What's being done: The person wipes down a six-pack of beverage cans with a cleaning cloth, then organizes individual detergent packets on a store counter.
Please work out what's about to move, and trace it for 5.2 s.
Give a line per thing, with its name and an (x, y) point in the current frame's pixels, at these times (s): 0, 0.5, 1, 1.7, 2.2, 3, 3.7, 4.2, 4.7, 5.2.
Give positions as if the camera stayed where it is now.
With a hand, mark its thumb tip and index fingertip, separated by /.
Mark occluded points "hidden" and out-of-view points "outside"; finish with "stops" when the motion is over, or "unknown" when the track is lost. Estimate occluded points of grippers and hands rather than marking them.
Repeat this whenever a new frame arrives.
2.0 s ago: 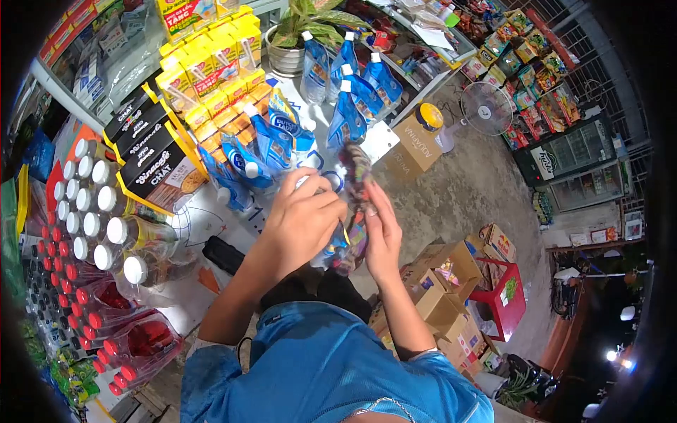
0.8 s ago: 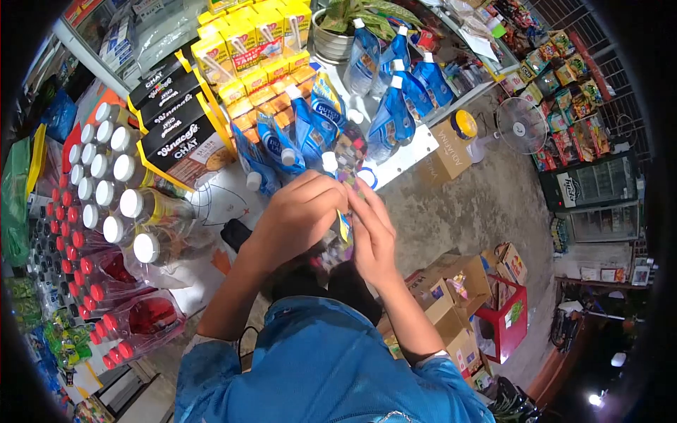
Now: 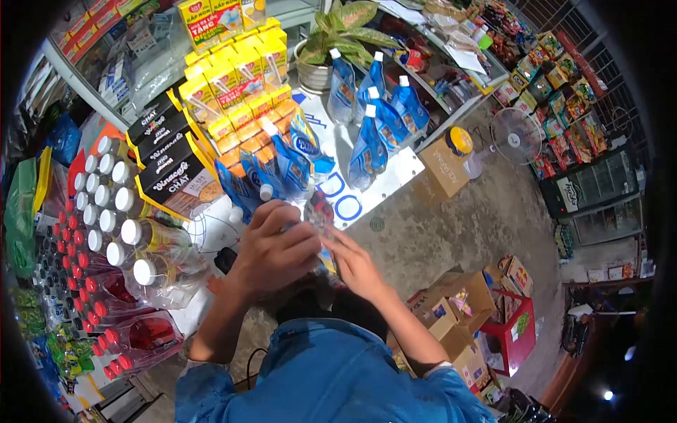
multicolored patterned cloth: (322, 220) (397, 214) (416, 215) (405, 214) (415, 218) (334, 222) (344, 211) (370, 234) (325, 187) (329, 204)
blue spouted pouch: (320, 252) (328, 98) (317, 111) stops
blue spouted pouch: (308, 143) (308, 143) (308, 143) (322, 147) (358, 183) (326, 221) (326, 219) (337, 237) (321, 234) (323, 231)
left hand: (310, 252)/(311, 244) (337, 37)/(328, 22) (322, 67)/(326, 69) (321, 131)/(320, 120) (362, 166)/(336, 166) (329, 205)/(320, 205) (329, 219)/(321, 207) (330, 221)/(332, 217) (310, 232)/(314, 230) (303, 234)/(311, 226)
right hand: (340, 252)/(324, 234) (416, 227)/(405, 205) (433, 229)/(424, 210) (425, 226)/(416, 207) (426, 235)/(425, 214) (339, 242)/(336, 210) (338, 250)/(334, 218) (380, 241)/(373, 214) (338, 241)/(324, 217) (346, 242)/(327, 223)

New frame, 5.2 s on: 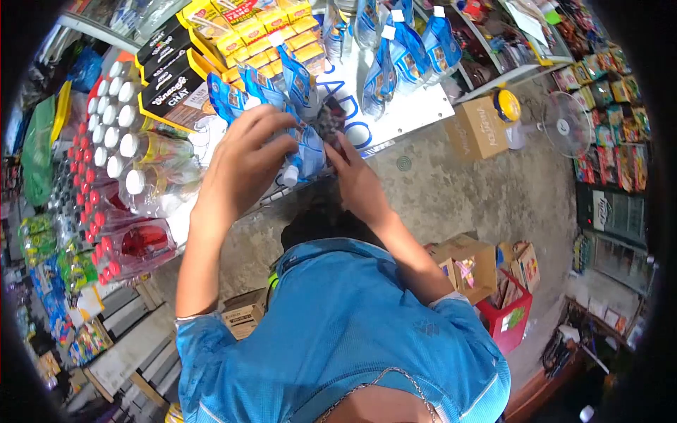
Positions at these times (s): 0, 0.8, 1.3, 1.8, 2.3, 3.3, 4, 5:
multicolored patterned cloth: (331, 127) (393, 160) (358, 179) (360, 198) (340, 142) (294, 182) (323, 176) (307, 117)
blue spouted pouch: (304, 153) (338, 74) (327, 54) stops
blue spouted pouch: (299, 85) (299, 85) (288, 93) (301, 117) (298, 154) (287, 148) (311, 146) (289, 161)
left hand: (279, 153)/(286, 145) (350, 40)/(329, 39) (278, 80)/(304, 66) (309, 61)/(294, 63) (302, 112)/(297, 107) (286, 122)/(288, 114) (298, 141)/(301, 126) (269, 154)/(273, 154)
right hand: (344, 171)/(324, 146) (405, 182)/(403, 153) (370, 199)/(370, 170) (366, 215)/(374, 186) (323, 174)/(330, 146) (311, 170)/(316, 137) (343, 173)/(337, 137) (325, 159)/(307, 127)

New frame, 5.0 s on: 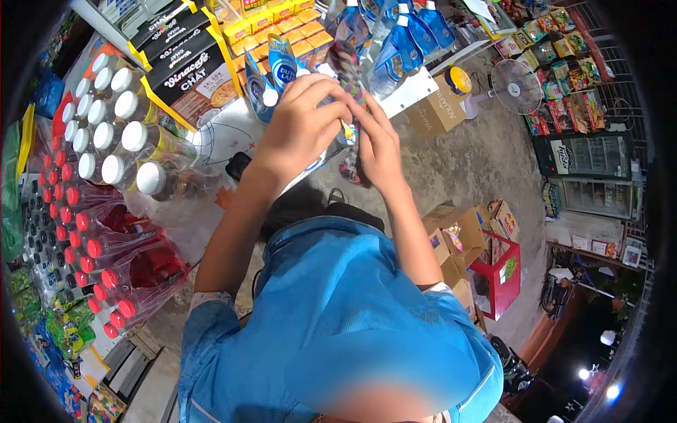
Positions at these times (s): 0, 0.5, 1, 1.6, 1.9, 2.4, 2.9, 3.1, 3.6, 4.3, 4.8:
multicolored patterned cloth: (349, 90) (379, 151) (382, 137) (370, 135) (361, 141) (374, 131) (406, 159) (404, 169) (404, 179) (377, 99) (337, 138)
blue spouted pouch: (345, 129) (360, 119) (358, 83) (351, 68) (358, 38) stops
blue spouted pouch: (284, 66) (284, 66) (292, 77) (300, 87) (303, 92) (330, 70) (340, 67) stops
blue spouted pouch: hidden hidden hidden hidden hidden hidden (311, 84) (312, 83) (315, 95) (335, 133) (329, 126)
left hand: (334, 120)/(341, 118) (351, 108)/(371, 99) (366, 46)/(369, 51) (327, 72)/(357, 39) (342, 57)/(349, 50) (310, 84)/(334, 47) (308, 72)/(322, 40) (323, 52)/(315, 41) (311, 78)/(312, 60) (366, 95)/(348, 81) (358, 84)/(337, 80)
right hand: (368, 128)/(354, 98) (393, 138)/(379, 117) (400, 140)/(387, 118) (385, 132)/(373, 107) (379, 121)/(366, 98) (392, 126)/(379, 103) (426, 131)/(399, 123) (411, 143)/(392, 144) (411, 150)/(397, 156) (357, 137)/(374, 100) (340, 149)/(346, 116)

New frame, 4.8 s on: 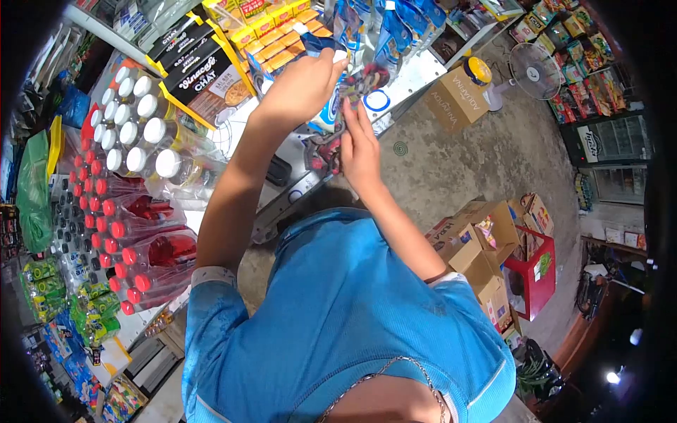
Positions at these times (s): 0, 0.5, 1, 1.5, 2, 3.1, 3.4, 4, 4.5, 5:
multicolored patterned cloth: (341, 122) (364, 118) (331, 138) (332, 105) (346, 112) (392, 110) (382, 56) (370, 94) (375, 71) (390, 98)
blue spouted pouch: (328, 108) (334, 110) (321, 117) (311, 112) (314, 121) (296, 113) (321, 107) (362, 100) (361, 84) (351, 89)
left hand: (348, 65)/(330, 65) (338, 87)/(340, 69) (307, 110)/(325, 101) (293, 119)/(300, 109) (304, 112)/(317, 105) (297, 93)/(284, 82) (377, 72)/(362, 63) (378, 75)/(353, 72) (368, 81)/(349, 77) (335, 99)/(346, 91)
right hand: (345, 132)/(346, 99) (364, 136)/(360, 109) (342, 119)/(335, 93) (339, 124)/(329, 99) (367, 133)/(349, 114) (406, 109)/(396, 85) (389, 101)/(389, 65) (374, 116)/(376, 88) (369, 112)/(368, 77) (404, 106)/(394, 83)

